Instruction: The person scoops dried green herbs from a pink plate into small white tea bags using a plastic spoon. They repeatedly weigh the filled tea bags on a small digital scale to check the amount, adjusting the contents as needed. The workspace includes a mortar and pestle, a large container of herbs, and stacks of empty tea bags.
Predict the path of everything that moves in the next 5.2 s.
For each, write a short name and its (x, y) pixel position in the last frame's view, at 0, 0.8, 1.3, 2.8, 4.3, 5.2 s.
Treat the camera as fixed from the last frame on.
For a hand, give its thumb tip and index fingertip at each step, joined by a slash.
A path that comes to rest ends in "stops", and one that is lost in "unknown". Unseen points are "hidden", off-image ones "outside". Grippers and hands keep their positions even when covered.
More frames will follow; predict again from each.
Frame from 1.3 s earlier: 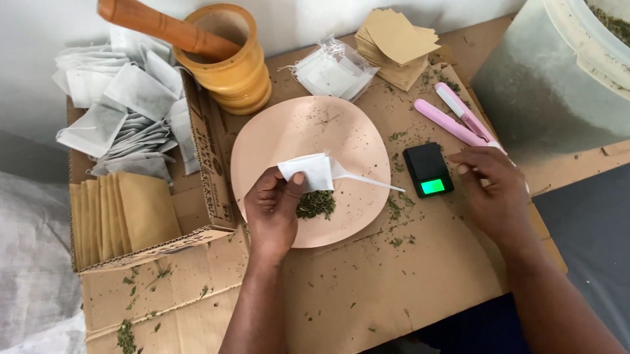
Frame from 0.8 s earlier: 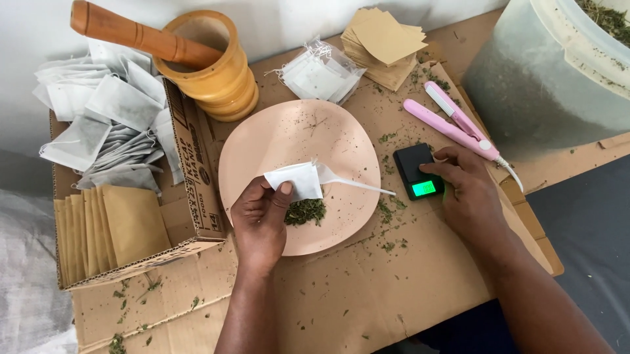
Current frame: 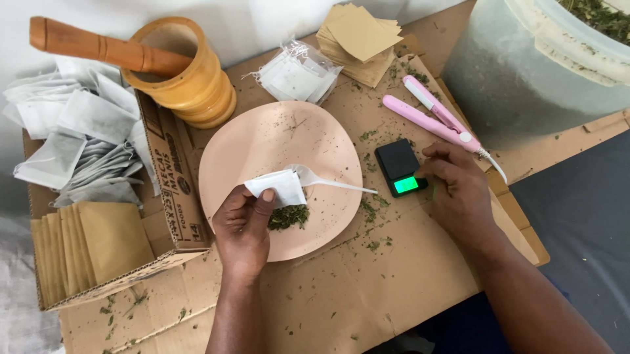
right hand: (437, 165)/(418, 173) (443, 166)/(422, 174) (427, 168)/(405, 160) (438, 164)/(417, 157) (415, 161)/(398, 157) (414, 160)/(398, 156)

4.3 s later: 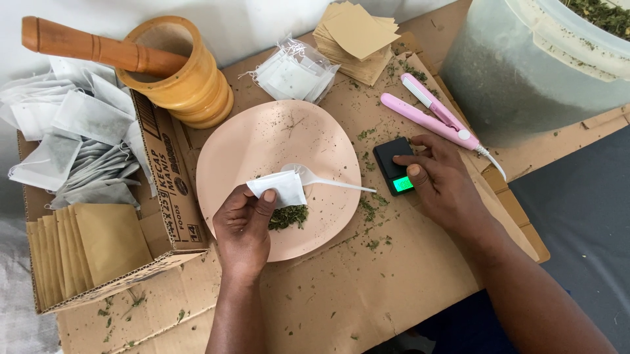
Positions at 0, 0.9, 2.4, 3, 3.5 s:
white tea bag: (278, 188) (276, 188) (277, 188) (303, 196) (338, 210)
left hand: (270, 191)/(274, 187) (269, 190)/(273, 185) (269, 190)/(273, 187) (295, 202)/(298, 196) (330, 215)/(329, 207)
right hand: (413, 159)/(396, 154) (412, 158)/(396, 153) (440, 152)/(419, 172) (395, 183)/(388, 171) (359, 208)/(356, 199)

